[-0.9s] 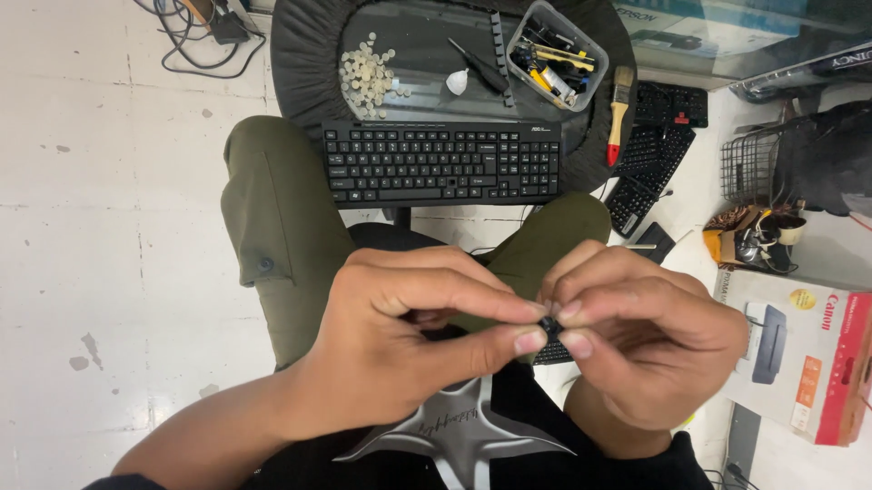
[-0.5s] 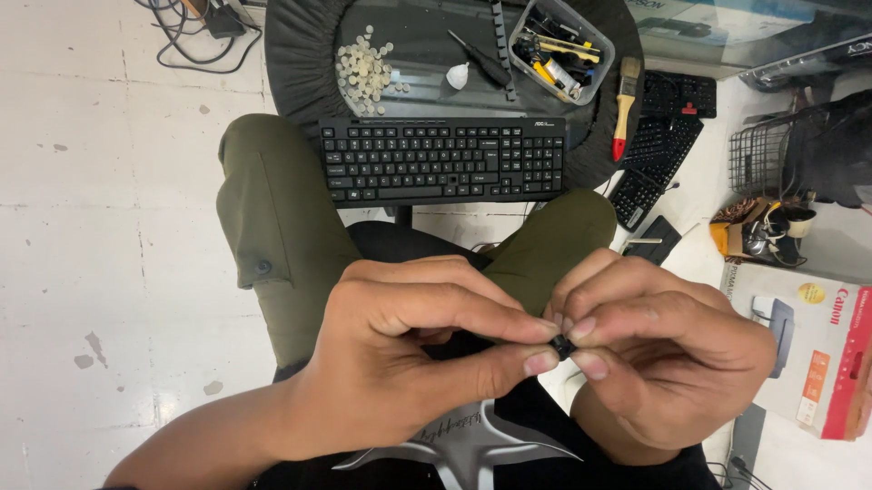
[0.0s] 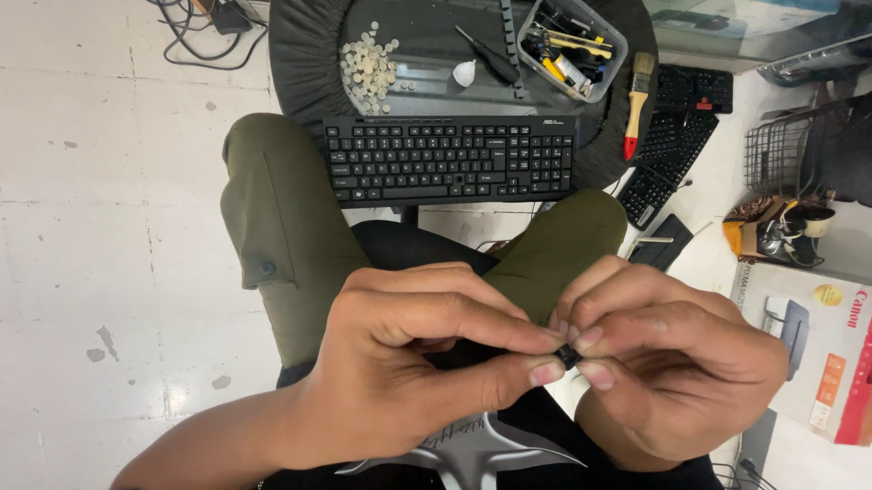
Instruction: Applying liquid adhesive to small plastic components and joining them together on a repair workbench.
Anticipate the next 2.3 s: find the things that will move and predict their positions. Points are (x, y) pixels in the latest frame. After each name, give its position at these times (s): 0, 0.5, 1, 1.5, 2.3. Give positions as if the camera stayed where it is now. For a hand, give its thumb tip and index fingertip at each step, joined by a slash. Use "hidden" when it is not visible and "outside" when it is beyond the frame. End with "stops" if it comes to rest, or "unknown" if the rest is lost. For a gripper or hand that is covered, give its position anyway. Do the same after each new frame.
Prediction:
small black plastic keycap: (568, 357) (571, 361) (571, 370) (576, 381) (575, 387)
left hand: (554, 371)/(551, 345) (553, 376)/(554, 350) (555, 387)/(554, 358) (559, 396)/(561, 370) (563, 408)/(559, 376)
right hand: (583, 369)/(591, 335) (587, 378)/(595, 344) (588, 388)/(593, 350) (589, 399)/(596, 363) (590, 402)/(592, 368)

